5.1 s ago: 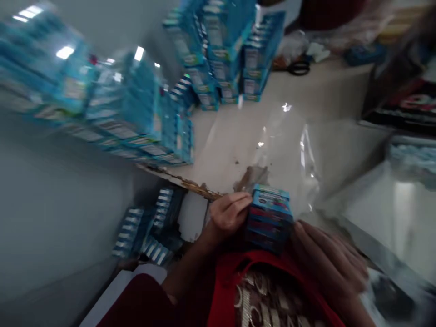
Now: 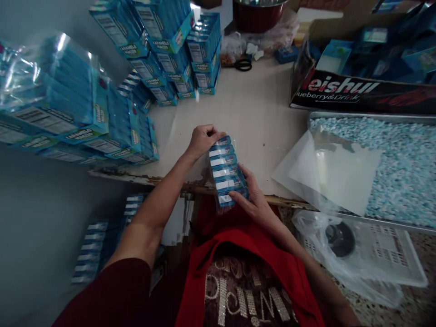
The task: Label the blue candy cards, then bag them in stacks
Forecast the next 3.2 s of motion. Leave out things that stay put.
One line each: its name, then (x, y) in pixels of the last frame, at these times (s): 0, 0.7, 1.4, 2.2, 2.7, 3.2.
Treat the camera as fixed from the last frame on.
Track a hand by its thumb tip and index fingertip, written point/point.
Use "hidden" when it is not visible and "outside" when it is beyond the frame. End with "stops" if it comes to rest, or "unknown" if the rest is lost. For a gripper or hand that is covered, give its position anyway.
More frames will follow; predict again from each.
stack of blue candy cards: (227, 173) (226, 176) (227, 176) (225, 175) (207, 166) hidden
clear plastic bag: (228, 174) (229, 179) (230, 179) (227, 177) (208, 168) hidden
left hand: (228, 133)/(218, 140) (233, 138)/(225, 140) (233, 137)/(223, 138) (185, 169)/(187, 162) (195, 164)/(195, 145) outside
right hand: (229, 193)/(235, 165) (236, 144)/(238, 136) (246, 154)/(243, 152) (253, 140)/(247, 134) unknown

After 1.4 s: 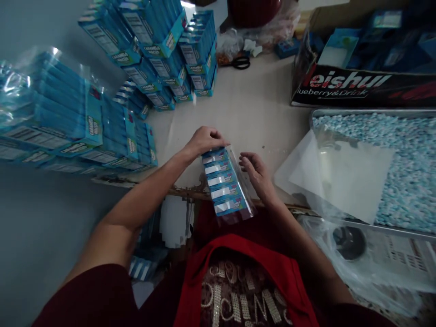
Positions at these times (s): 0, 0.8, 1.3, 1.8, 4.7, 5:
stack of blue candy cards: (223, 182) (222, 180) (199, 176) hidden hidden hidden
stack of blue candy cards: (198, 41) (198, 41) (198, 41) (198, 41) hidden (234, 206)
clear plastic bag: (227, 184) (224, 183) (200, 178) hidden hidden hidden
clear plastic bag: hidden hidden hidden hidden (224, 144) (227, 154)
left hand: (229, 141)/(219, 142) (179, 177)/(183, 168) (183, 177)/(187, 153) outside unknown
right hand: (242, 159)/(240, 156) (248, 145)/(244, 137) unknown

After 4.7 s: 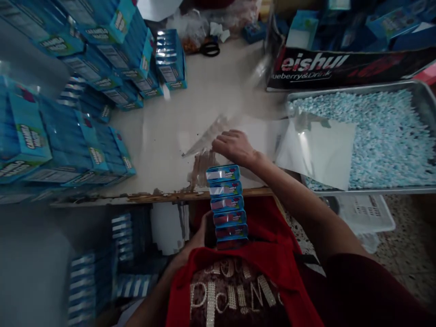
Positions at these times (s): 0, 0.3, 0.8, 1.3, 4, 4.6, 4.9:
stack of blue candy cards: hidden (228, 199) (228, 199) (228, 199) (217, 181) (203, 164) (203, 155)
clear plastic bag: (208, 138) (212, 148) (211, 142) (205, 146) (216, 179) (203, 162) (203, 153)
right hand: (215, 149)/(220, 152) (216, 156)/(220, 160) (235, 161)/(237, 166) (237, 165)/(233, 166) (234, 217)/(231, 181) (217, 194)/(216, 176) (215, 186)/(218, 168)

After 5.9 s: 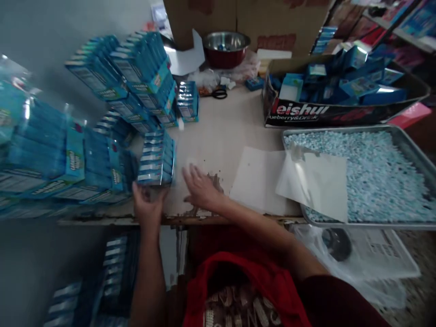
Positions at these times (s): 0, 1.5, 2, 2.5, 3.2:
stack of blue candy cards: (188, 101) hidden (215, 214) (220, 230) (220, 230)
clear plastic bag: hidden (262, 176) (268, 106) (210, 170) (211, 179)
right hand: (189, 195)/(185, 172) (254, 185)/(263, 191) (261, 141)/(259, 146) (212, 178)/(212, 177) (222, 191)/(222, 191)

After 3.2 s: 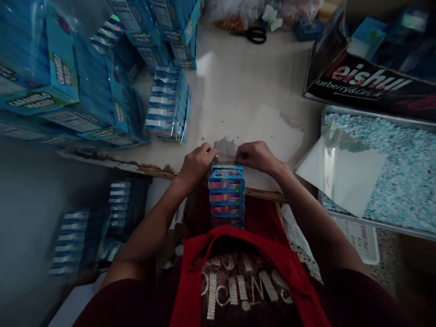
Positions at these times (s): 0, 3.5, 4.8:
stack of blue candy cards: (227, 196) (242, 206) (254, 160)
clear plastic bag: (227, 145) (254, 185) (254, 157)
right hand: (237, 160)/(236, 160) (262, 261)/(262, 208) (247, 201)/(273, 170)

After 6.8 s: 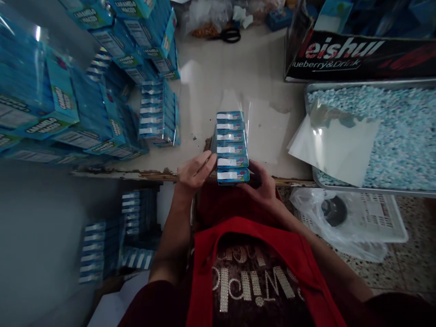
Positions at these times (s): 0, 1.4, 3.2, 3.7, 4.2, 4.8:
stack of blue candy cards: (232, 147) (232, 148) (226, 141) (123, 85) (123, 73) (212, 103)
clear plastic bag: (232, 142) (232, 146) (226, 141) (123, 85) (123, 73) (212, 103)
left hand: (214, 164)/(218, 157) (230, 184)/(216, 165) (226, 168)/(210, 140) (92, 89)/(100, 75) (123, 91)/(109, 71) (214, 122)/(203, 104)
right hand: (237, 187)/(248, 161) (242, 185)/(244, 169) (239, 149)/(241, 129) (124, 80)/(138, 61) unknown

